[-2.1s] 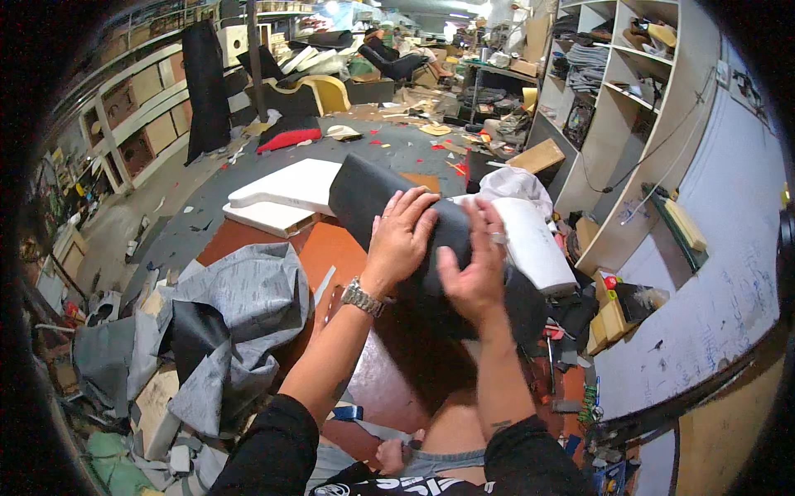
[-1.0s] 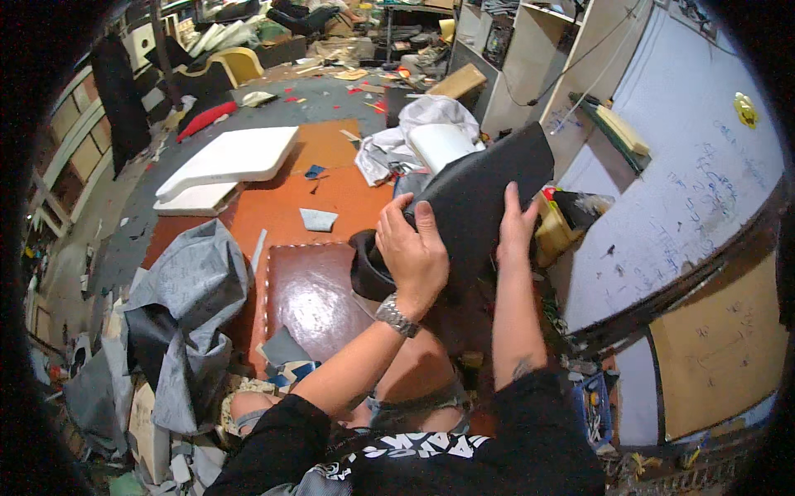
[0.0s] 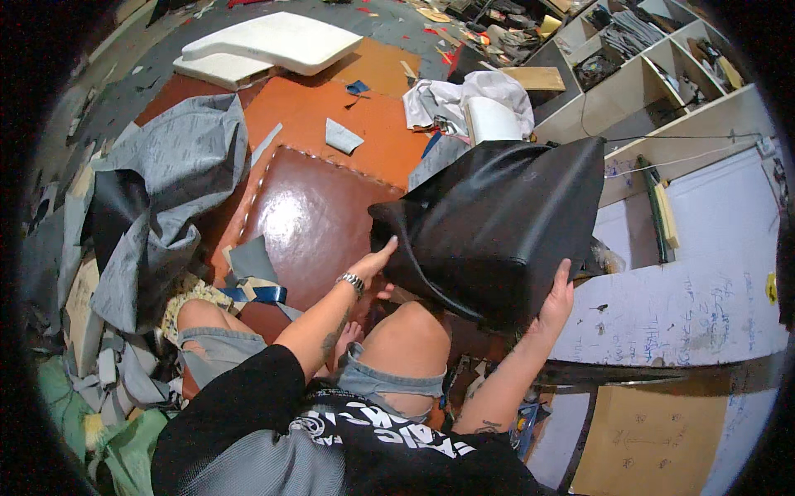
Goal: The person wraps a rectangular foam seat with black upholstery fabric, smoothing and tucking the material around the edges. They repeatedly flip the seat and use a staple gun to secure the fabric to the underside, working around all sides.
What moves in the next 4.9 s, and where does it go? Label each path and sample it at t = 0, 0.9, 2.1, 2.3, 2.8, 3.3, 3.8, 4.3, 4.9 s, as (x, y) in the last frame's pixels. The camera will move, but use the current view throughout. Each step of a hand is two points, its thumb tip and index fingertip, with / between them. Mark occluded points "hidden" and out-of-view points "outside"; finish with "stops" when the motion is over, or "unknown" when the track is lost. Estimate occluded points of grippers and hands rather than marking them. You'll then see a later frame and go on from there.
white foam seat with wooden base: (478, 248) (485, 254) (501, 225) (531, 199) (518, 195) (464, 189) (364, 215) (266, 233) (275, 239)
black upholstery cover with grey backing: (491, 229) (504, 228) (511, 215) (535, 195) (535, 177) (471, 177) (334, 158) (230, 201) (264, 231)
left hand: (397, 241)/(400, 268) (442, 209)/(443, 197) (396, 222)/(396, 199) (485, 225)/(447, 194) (492, 151)/(468, 94) (347, 142)/(315, 100) (229, 73)/(192, 43) (115, 233)/(109, 235) (137, 287)/(141, 299)
right hand: (568, 261)/(560, 253) (561, 287)/(542, 279) (525, 271)/(515, 261) (513, 259)/(511, 248) (570, 248)/(566, 249) (592, 229)/(578, 216) (367, 250)/(394, 220) (408, 221)/(376, 223) (410, 272)/(390, 269)

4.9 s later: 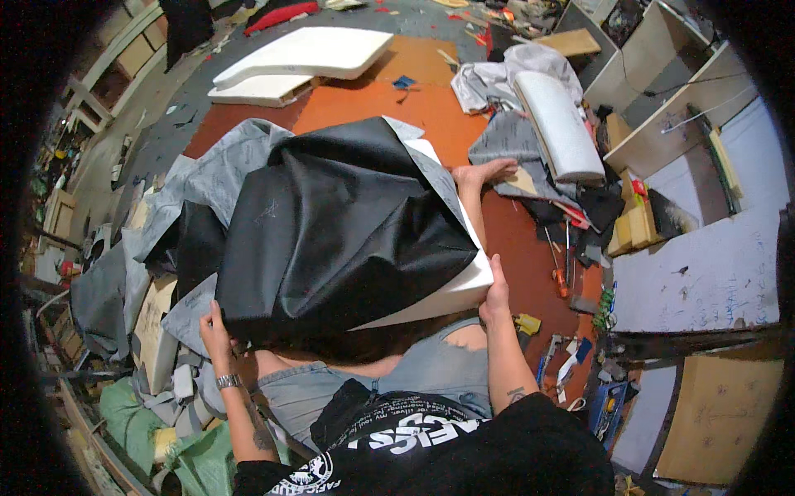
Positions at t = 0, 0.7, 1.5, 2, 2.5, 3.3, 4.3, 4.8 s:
white foam seat with wooden base: (354, 236) (410, 213) (411, 236) (398, 238) (340, 259) (373, 216) (387, 209) (371, 217)
black upholstery cover with grey backing: (342, 229) (355, 196) (368, 242) (368, 245) (335, 261) (364, 227) (362, 198) (327, 216)
left hand: (213, 302)/(218, 313) (400, 274)/(408, 254) (430, 275)/(432, 258) (317, 256)/(303, 235) (265, 297)/(249, 280) (442, 257)/(447, 231) (391, 195)/(389, 183) (330, 182)/(327, 170)
right hand: (496, 252)/(474, 253) (351, 277)/(360, 271) (471, 269)/(476, 283) (468, 280)/(479, 275) (470, 259)/(482, 268) (518, 212)/(510, 230) (325, 207)/(324, 206) (369, 196)/(374, 181)

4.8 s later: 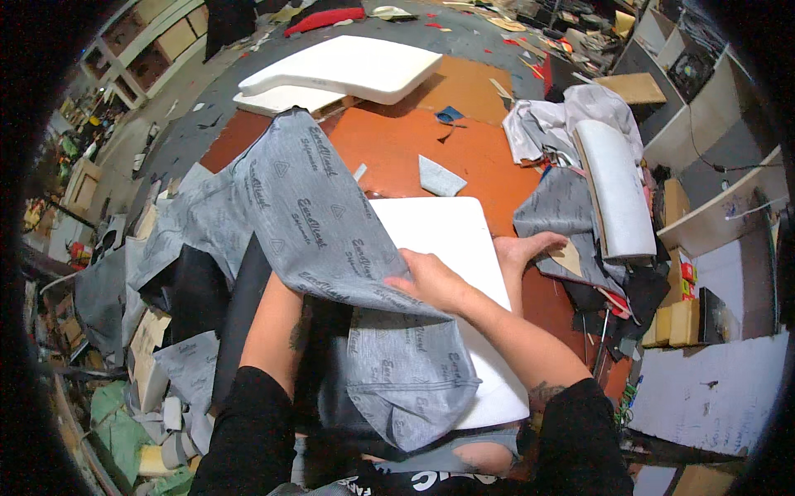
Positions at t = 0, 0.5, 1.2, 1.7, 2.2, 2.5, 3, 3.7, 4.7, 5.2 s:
white foam seat with wooden base: (385, 304) (372, 307) (391, 326) (404, 359) (419, 355) (439, 359) (421, 353) (396, 333) (249, 244) (223, 237)
black upholstery cover with grey backing: (335, 285) (373, 301) (390, 325) (399, 350) (411, 348) (425, 348) (411, 345) (392, 331) (309, 225) (309, 239)
left hand: (346, 238)/(345, 219) (392, 267)/(397, 241) (417, 361)/(423, 323) (439, 399)/(448, 368) (481, 419)/(499, 390) (479, 403)/(488, 380) (498, 417)/(517, 381) (221, 341)/(212, 341) (297, 300)/(291, 291) (192, 150)/(187, 131)
right hand: (385, 280)/(395, 256) (395, 164)/(408, 166) (520, 267)/(518, 286) (518, 377)/(523, 389) (533, 386)/(533, 404) (448, 402)/(480, 395) (517, 390)/(512, 395) (525, 385)/(503, 382) (452, 102)/(494, 83) (499, 244)/(537, 215)

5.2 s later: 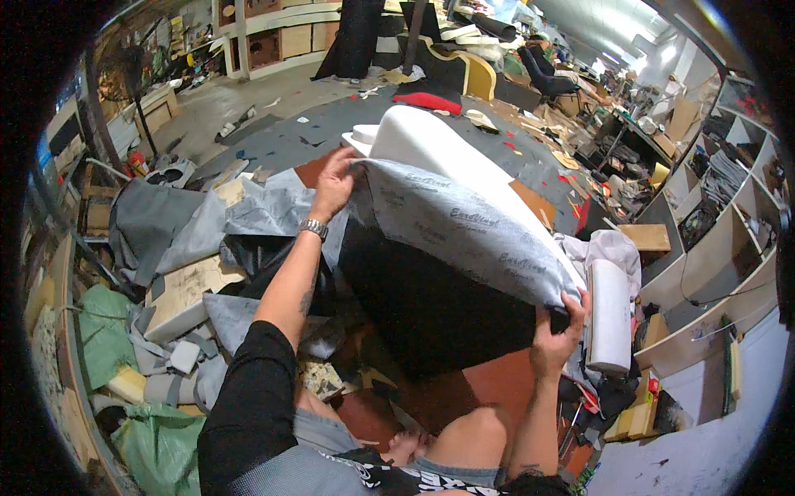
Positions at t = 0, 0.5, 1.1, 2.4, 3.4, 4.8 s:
white foam seat with wooden base: (447, 248) (523, 293) (561, 332) (508, 404) (523, 394) (510, 404)
black upholstery cover with grey backing: (441, 273) (510, 318) (548, 357) (493, 427) (519, 421) (497, 403)
left hand: (364, 172)/(365, 156) (494, 153)/(490, 151) (450, 306)/(449, 293) (443, 359)/(466, 332) (428, 397)/(456, 381) (469, 298)/(474, 290)
right hand: (540, 310)/(564, 296) (581, 435)/(608, 413) (683, 361)/(665, 342) (459, 373)/(496, 325) (465, 420)/(473, 405) (515, 327)/(517, 309)

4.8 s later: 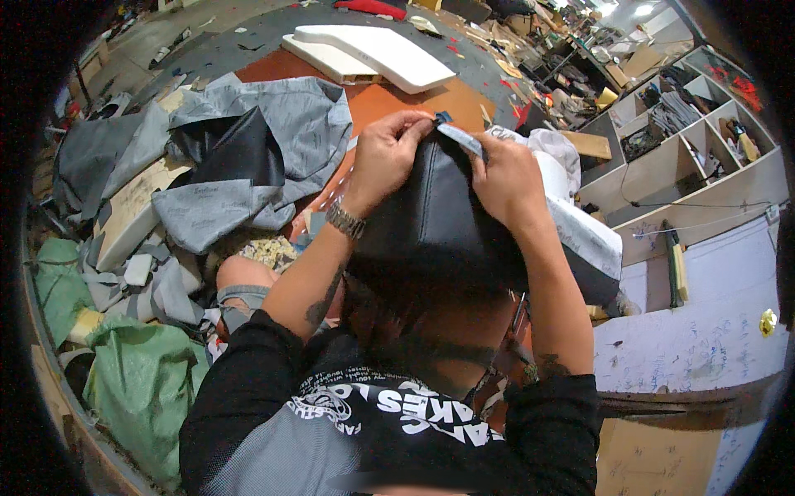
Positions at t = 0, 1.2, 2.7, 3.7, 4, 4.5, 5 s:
white foam seat with wooden base: (472, 229) (494, 229) (536, 240) (544, 246) (550, 255) (541, 257) (537, 252)
black upholstery cover with grey backing: (460, 229) (484, 224) (527, 244) (536, 253) (543, 261) (541, 264) (534, 261)
left hand: (427, 125)/(430, 122) (408, 200)/(404, 203) (524, 292)/(577, 263) (569, 278)/(576, 266) (545, 296)/(574, 281) (578, 262)/(578, 240) (569, 256)/(570, 239)
right hand: (470, 152)/(471, 140) (463, 137)/(479, 114) (564, 298)/(571, 299) (585, 279)/(591, 270) (548, 311)/(562, 300) (581, 270)/(580, 254) (577, 267)/(584, 255)

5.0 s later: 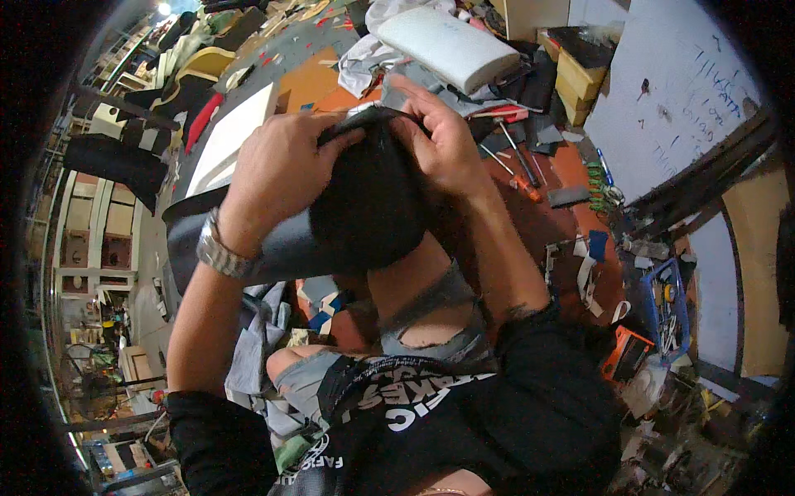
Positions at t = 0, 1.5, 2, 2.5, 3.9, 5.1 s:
white foam seat with wooden base: (304, 211) (262, 210) (299, 189) (360, 190) (275, 166) (248, 228)
black upholstery cover with grey backing: (317, 217) (258, 205) (295, 186) (355, 187) (234, 138) (222, 201)
left hand: (350, 145)/(341, 125) (188, 278)/(187, 262) (363, 165)/(333, 133) (478, 175)/(416, 109) (164, 219)/(161, 215) (183, 230)/(174, 220)
right hand: (397, 122)/(381, 102) (393, 37)/(389, 64) (441, 110)/(404, 123) (476, 157)/(451, 127) (545, 265)/(567, 265) (91, 330)/(44, 270)

